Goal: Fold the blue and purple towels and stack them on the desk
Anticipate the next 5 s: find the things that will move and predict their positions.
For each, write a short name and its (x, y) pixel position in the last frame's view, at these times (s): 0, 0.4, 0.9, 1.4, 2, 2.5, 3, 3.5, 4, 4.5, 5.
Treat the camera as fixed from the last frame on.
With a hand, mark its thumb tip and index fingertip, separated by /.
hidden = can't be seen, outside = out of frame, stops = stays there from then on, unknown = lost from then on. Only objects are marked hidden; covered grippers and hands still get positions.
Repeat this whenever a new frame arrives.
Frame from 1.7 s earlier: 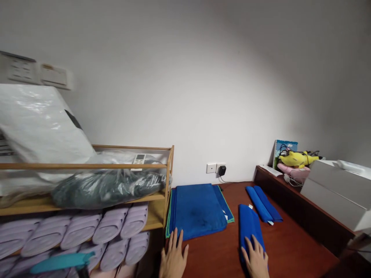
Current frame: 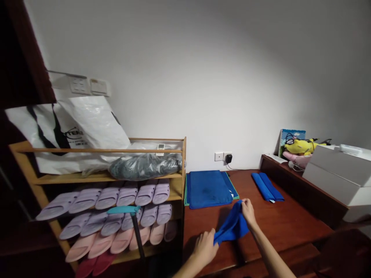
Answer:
bright blue towel: (233, 225) (216, 231) (221, 244) (226, 238) (228, 241) (229, 236) (235, 232) (237, 231) (233, 240) (232, 246) (235, 240)
left hand: (214, 246)/(214, 232) (206, 251)/(207, 248) (213, 243)/(214, 226) (212, 240)/(212, 231) (200, 246)/(204, 235) (211, 247)/(209, 228) (212, 246)/(210, 229) (210, 247)/(209, 231) (196, 243)/(200, 237) (183, 244)/(186, 239) (198, 244)/(197, 228)
right hand: (241, 202)/(237, 201) (216, 238)/(214, 226) (237, 237)/(233, 218) (222, 246)/(222, 230) (250, 235)/(248, 222) (249, 247)/(243, 237) unknown

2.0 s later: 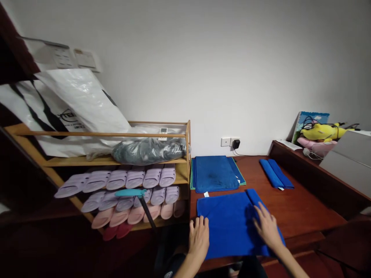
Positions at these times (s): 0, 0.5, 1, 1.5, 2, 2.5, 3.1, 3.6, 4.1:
bright blue towel: (235, 224) (235, 220) (243, 217) (245, 216) (240, 222) (239, 229) (241, 223) (239, 218) (239, 215)
left hand: (207, 227)/(210, 217) (218, 229)/(216, 211) (218, 228)/(217, 212) (216, 228)/(216, 214) (203, 224)/(207, 218) (191, 224)/(193, 219) (205, 224)/(204, 210) (191, 201)/(189, 196) (186, 195)/(184, 198)
right hand: (257, 219)/(256, 207) (255, 229)/(249, 220) unknown

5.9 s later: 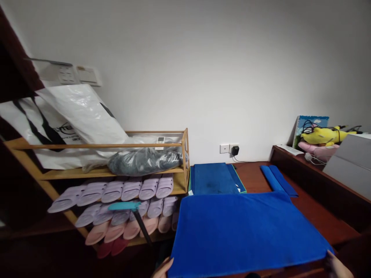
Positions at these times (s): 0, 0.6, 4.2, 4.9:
bright blue towel: hidden (247, 230) (267, 240) (236, 213)

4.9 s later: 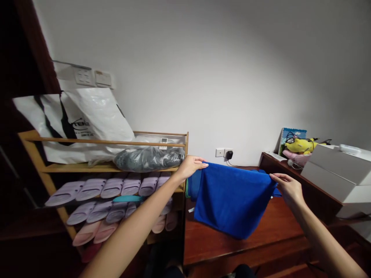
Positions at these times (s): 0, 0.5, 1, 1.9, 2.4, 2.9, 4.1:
bright blue towel: (232, 198) (220, 196) (222, 197) (205, 199) (211, 203) (216, 203) (223, 222)
left hand: (210, 166)/(208, 164) (206, 165)/(204, 164) (203, 170)/(203, 166) (200, 168)/(200, 166) (199, 170)/(199, 169) (195, 169)/(194, 170) (195, 195)/(190, 199)
right hand: (270, 176)/(273, 176) (255, 176)/(260, 179) (256, 172)/(254, 168) (244, 196)/(245, 199) (247, 187)/(246, 183) (251, 178)/(250, 180) (252, 194)/(253, 201)

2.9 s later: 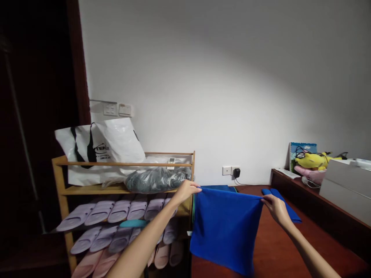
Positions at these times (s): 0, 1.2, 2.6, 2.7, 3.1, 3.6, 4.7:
bright blue towel: (225, 229) (235, 253) (225, 245) (227, 246) (227, 260) (224, 249) (224, 253)
stack of blue and green towels: (217, 188) (217, 188) (217, 188) (217, 188) (217, 188) (217, 188) (222, 201)
left hand: (202, 190)/(202, 190) (203, 218)/(198, 223) (215, 222)/(214, 211) (215, 224)/(214, 212) (216, 236)/(213, 223) (216, 227)/(214, 213) unknown
right hand: (261, 198)/(261, 201) (265, 218)/(267, 227) (236, 221)/(238, 213) (238, 223)/(241, 214) (235, 234)/(238, 224) (234, 224)/(236, 214) (236, 231)/(238, 222)

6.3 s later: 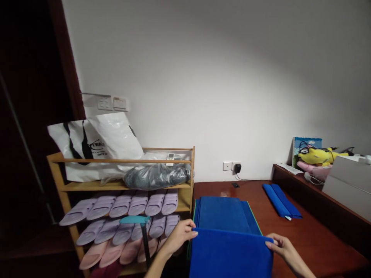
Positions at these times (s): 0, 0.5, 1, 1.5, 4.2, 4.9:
bright blue towel: (231, 256) (232, 246) (231, 227) (225, 213) hidden (220, 199)
stack of blue and green towels: (225, 216) (225, 216) (225, 216) (225, 216) hidden (240, 195)
left hand: (199, 234)/(194, 232) (196, 211)/(194, 213) (204, 189)/(199, 190) (205, 182)/(201, 186) unknown
right hand: (266, 242)/(267, 247) (276, 216)/(271, 215) (261, 189)/(260, 195) (248, 185)/(249, 188) unknown

